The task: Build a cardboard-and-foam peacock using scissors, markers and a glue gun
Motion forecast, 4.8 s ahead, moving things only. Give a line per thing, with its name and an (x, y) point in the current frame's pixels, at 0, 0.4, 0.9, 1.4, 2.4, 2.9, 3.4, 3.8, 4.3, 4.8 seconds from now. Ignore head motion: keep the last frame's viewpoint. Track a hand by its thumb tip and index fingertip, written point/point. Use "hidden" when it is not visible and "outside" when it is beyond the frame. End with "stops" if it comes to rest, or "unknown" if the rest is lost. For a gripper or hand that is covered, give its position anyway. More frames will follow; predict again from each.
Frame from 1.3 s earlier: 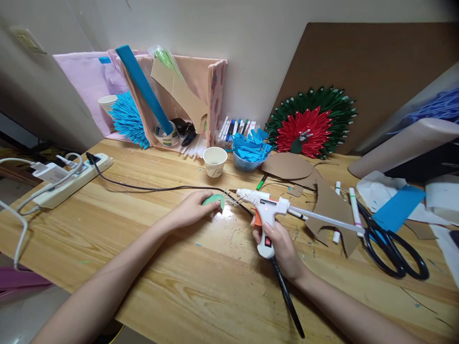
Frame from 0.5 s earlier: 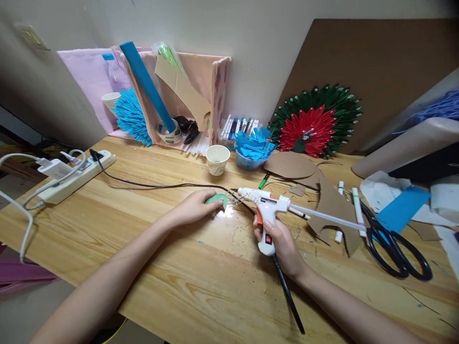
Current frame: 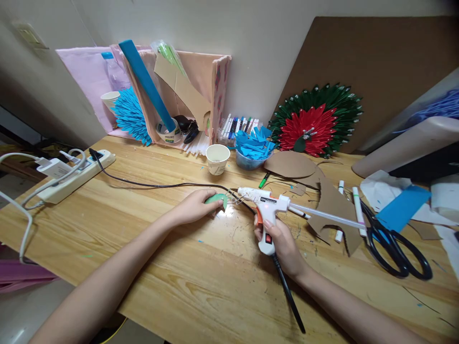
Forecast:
green cardboard peacock body: (218, 200) (218, 200) (216, 198) (215, 195) (216, 196) (215, 196) (214, 192) stops
left hand: (224, 201)/(223, 209) (225, 202)/(224, 209) (225, 200)/(224, 207) (224, 196)/(224, 204) (224, 198)/(225, 205) (224, 197)/(224, 205) (221, 193)/(221, 201) stops

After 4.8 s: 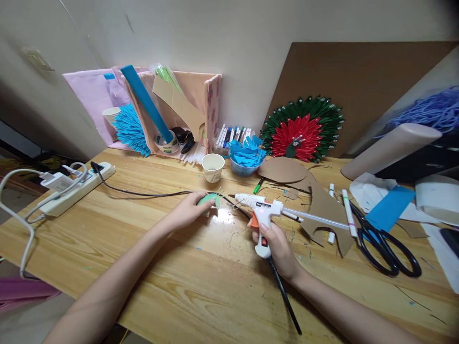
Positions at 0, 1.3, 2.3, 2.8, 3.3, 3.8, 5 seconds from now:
white hot glue gun: (263, 213) (150, 183) stops
green cardboard peacock body: (210, 199) (190, 188) (224, 197) (233, 207) stops
left hand: (218, 199)/(216, 207) (195, 186)/(199, 191) (231, 196)/(229, 204) (238, 206)/(239, 211) stops
right hand: (258, 222)/(254, 235) (196, 218)/(194, 214) (252, 190)/(250, 192) (251, 193)/(249, 194) stops

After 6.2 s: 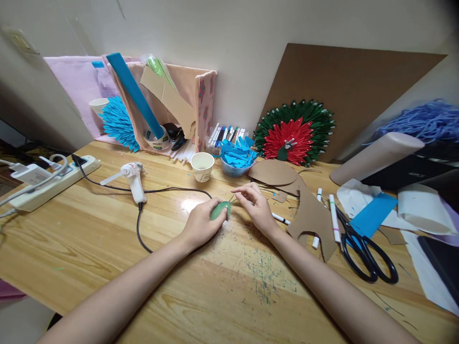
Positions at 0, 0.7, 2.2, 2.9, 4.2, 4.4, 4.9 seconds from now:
green cardboard peacock body: (221, 209) (221, 210) (208, 197) (213, 201) stops
left hand: (226, 210)/(228, 211) (226, 211)/(228, 211) (213, 195)/(214, 199) (218, 201)/(218, 207) stops
right hand: (236, 194)/(232, 193) (236, 194)/(233, 197) (226, 193)/(225, 195) (231, 189)/(229, 189) stops

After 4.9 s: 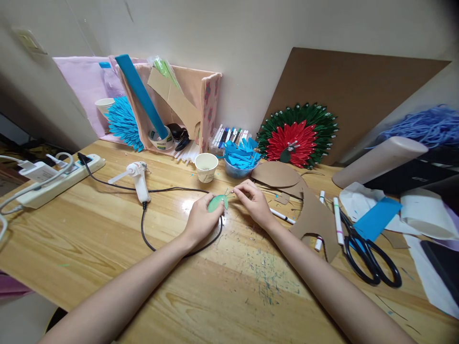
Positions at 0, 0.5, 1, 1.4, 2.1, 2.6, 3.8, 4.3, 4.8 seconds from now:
green cardboard peacock body: (218, 202) (218, 202) (218, 203) (219, 203) (208, 191) (210, 194) (209, 194) (210, 194) (213, 197)
left hand: (223, 202)/(223, 208) (223, 202)/(223, 209) (223, 202)/(224, 209) (223, 202)/(224, 209) (213, 190)/(212, 196) (216, 193)/(215, 198) (215, 193)/(213, 200) (216, 194)/(215, 200) (219, 196)/(219, 200)
right hand: (235, 190)/(232, 194) (235, 190)/(233, 194) (234, 191)/(233, 194) (234, 191)/(233, 194) (237, 187)/(236, 189) (234, 191)/(231, 188) (224, 197)/(224, 199) (236, 188)/(233, 191) (233, 191)/(231, 192)

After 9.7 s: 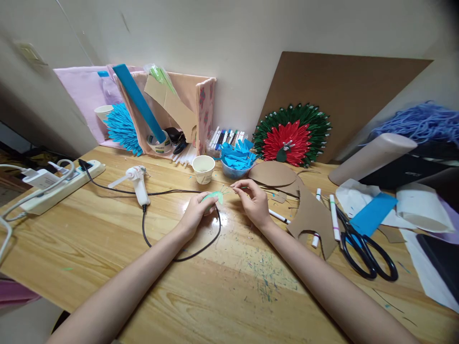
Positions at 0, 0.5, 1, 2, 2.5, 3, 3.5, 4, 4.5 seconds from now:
left hand: (218, 197)/(211, 207) (218, 196)/(212, 206) (218, 197)/(213, 206) (220, 198)/(215, 206) (219, 197)/(214, 206) (217, 194)/(216, 199) (221, 199)/(219, 204) (221, 199)/(218, 205) (213, 190)/(214, 200)
right hand: (236, 188)/(234, 189) (245, 180)/(249, 183) (231, 195)/(228, 189) (234, 189)/(229, 184) (253, 169)/(250, 170) (245, 173)/(245, 174) (232, 187)/(229, 188) (238, 180)/(238, 185) (244, 178)/(244, 178)

